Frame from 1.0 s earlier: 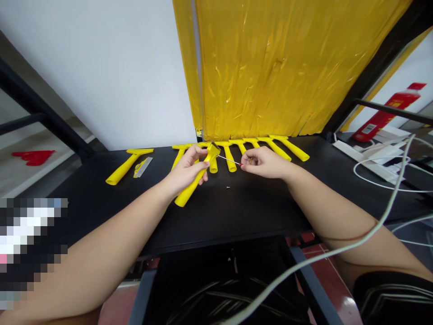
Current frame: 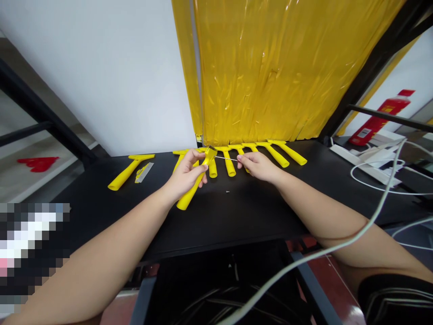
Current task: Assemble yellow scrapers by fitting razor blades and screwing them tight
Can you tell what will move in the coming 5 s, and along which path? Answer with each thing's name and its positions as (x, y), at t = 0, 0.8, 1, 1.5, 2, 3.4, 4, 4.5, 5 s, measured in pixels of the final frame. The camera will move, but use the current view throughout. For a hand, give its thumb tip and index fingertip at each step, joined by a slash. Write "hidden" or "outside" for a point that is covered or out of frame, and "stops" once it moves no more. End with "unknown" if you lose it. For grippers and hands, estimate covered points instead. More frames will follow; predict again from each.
yellow scraper with fitted blade: (198, 180) (197, 179) (196, 178) (194, 177) (195, 178) (195, 177) (200, 182) (206, 191) (205, 191)
small screwdriver: (237, 160) (236, 159) (235, 159) (234, 156) (235, 157) (229, 188) (240, 168) (238, 165) (236, 165)
tiny silver screw: (227, 191) (227, 191) (227, 191) (227, 191) (227, 191) hidden (227, 170) stops
left hand: (209, 166)/(202, 159) (208, 165)/(199, 159) (208, 164)/(199, 159) (207, 163)/(197, 158) (206, 161)/(194, 157) (206, 163)/(200, 153) (212, 170)/(208, 162) (222, 179)/(218, 170) (224, 181)/(220, 173)
right hand: (234, 159)/(239, 167) (236, 157)/(239, 166) (234, 161)/(236, 160) (234, 158)/(237, 161) (233, 159)/(235, 162) (227, 193)/(225, 195) (227, 174)/(226, 172) (224, 172)/(224, 172) (224, 175)/(228, 170)

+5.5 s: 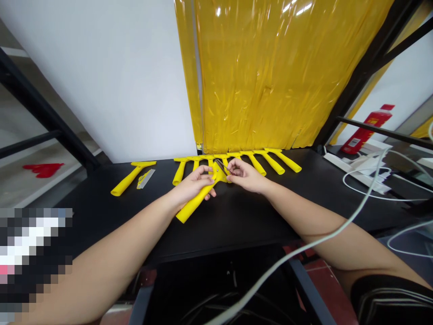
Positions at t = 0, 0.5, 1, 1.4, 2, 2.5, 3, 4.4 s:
yellow scraper with fitted blade: (203, 191) (200, 187) (198, 185) (196, 184) (195, 183) (195, 184) (195, 183) (193, 179)
left hand: (217, 180)/(212, 172) (212, 174)/(206, 165) (209, 174)/(207, 166) (208, 174)/(208, 163) (206, 172)/(205, 162) (207, 172)/(204, 164) (207, 171)/(202, 165) (205, 172)/(203, 161)
right hand: (226, 180)/(228, 171) (229, 176)/(224, 171) (226, 175)/(228, 171) (227, 175)/(234, 170) (230, 164)/(235, 171) (231, 164)/(235, 170) (230, 168)/(233, 168) (229, 166)/(237, 176)

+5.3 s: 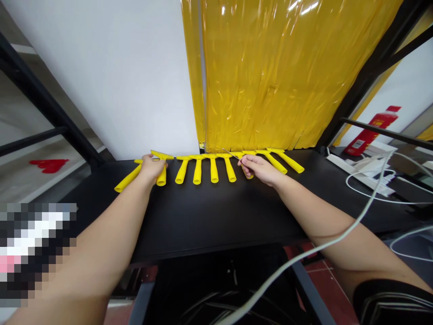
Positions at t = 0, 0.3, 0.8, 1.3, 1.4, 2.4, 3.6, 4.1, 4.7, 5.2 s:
small screwdriver: (244, 161) (244, 161) (243, 161) (250, 151) (255, 149) (266, 148) (295, 150) stops
left hand: (167, 162)/(154, 152) (169, 166)/(167, 159) (171, 166)/(172, 160) (171, 166)/(171, 160) (171, 166)/(171, 159) (184, 170)/(186, 163) (182, 168)/(184, 164) (176, 165)/(182, 161) (161, 164)/(166, 158) (143, 174)/(138, 169)
right hand: (240, 161)/(240, 166) (239, 161)/(240, 165) (238, 162)/(239, 167) (247, 154)/(248, 155) (253, 153)/(254, 151) (264, 155)/(265, 150) (291, 156)/(292, 155) (289, 154)/(291, 155) stops

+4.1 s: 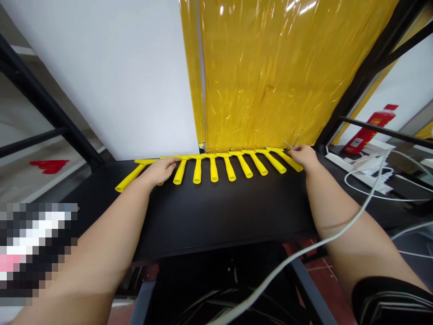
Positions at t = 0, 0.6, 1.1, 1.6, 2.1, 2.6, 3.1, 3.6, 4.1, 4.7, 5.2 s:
small screwdriver: (294, 149) (294, 148) (294, 149) (254, 157) (256, 154) (258, 151) (261, 150) (260, 150) (257, 152) (241, 168) (245, 186)
yellow scraper handle without blade: (135, 173) (135, 173) (134, 169) (191, 159) (227, 174) (246, 159) (249, 158) (248, 158) (247, 159) (225, 173) (209, 161)
silver razor blade: hidden hidden (150, 176) (150, 176) (150, 176) (150, 176) (140, 189) (174, 213) (231, 202) stops
yellow clamp plate: hidden hidden (145, 176) (145, 176) (145, 176) (145, 176) (137, 188) (173, 207) (233, 196) (230, 197) (230, 197)
left hand: (176, 165)/(182, 161) (161, 164)/(166, 158) (143, 173)/(138, 169) (194, 158)/(189, 153) (208, 166)/(208, 166) (153, 172)/(147, 171) (144, 187)/(143, 184) (178, 207)/(181, 206) (234, 202)/(237, 195) (227, 191)/(229, 164) (211, 170)/(205, 172)
right hand: (288, 153)/(290, 154) (288, 153)/(290, 153) (287, 152)/(289, 153) (248, 150)/(248, 157) (223, 164)/(231, 172) (244, 149)/(252, 157) (246, 148)/(254, 155) (244, 147)/(252, 155) (242, 149)/(250, 157) (225, 170)/(227, 174) (248, 188)/(250, 187)

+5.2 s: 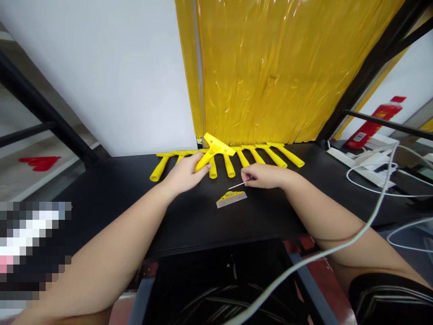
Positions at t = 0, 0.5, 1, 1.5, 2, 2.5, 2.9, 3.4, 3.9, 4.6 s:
small screwdriver: (245, 182) (244, 190) (245, 191) (243, 200) (239, 204) (241, 193) (241, 183) (238, 189) stops
yellow scraper handle without blade: (206, 157) (207, 161) (209, 163) (210, 165) (211, 166) (209, 164) stops
silver razor blade: (231, 200) (229, 201) (229, 203) (230, 215) (229, 218) (228, 205) (228, 184) stops
yellow clamp plate: (230, 195) (230, 195) (230, 195) (230, 195) (230, 195) (230, 195) (230, 195) (226, 197) (224, 201) (222, 191)
right hand: (248, 185)/(249, 184) (242, 204)/(239, 198) (242, 205)/(239, 200) (245, 213)/(243, 214) (239, 221)/(234, 215) (239, 205)/(233, 204) (232, 182)/(228, 185) (230, 203)/(224, 198) (229, 205)/(222, 201) (234, 192)/(228, 193)

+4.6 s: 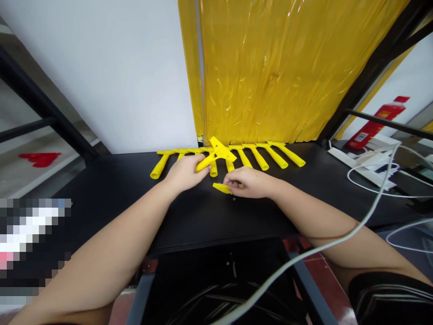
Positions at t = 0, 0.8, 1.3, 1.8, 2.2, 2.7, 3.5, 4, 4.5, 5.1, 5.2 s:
small screwdriver: (239, 185) (242, 181) (244, 183) (246, 186) stops
silver razor blade: (226, 185) (229, 186) (224, 186) (223, 181) (239, 162) (242, 164) (241, 166) (239, 163) stops
yellow clamp plate: (223, 189) (243, 194) stops
right hand: (234, 190)/(228, 191) (238, 187)/(235, 186) (226, 186)/(221, 186) (225, 181)/(223, 183) (240, 151)/(242, 151) (238, 149)/(243, 157) (237, 152)/(244, 153) (237, 163)/(242, 153) stops

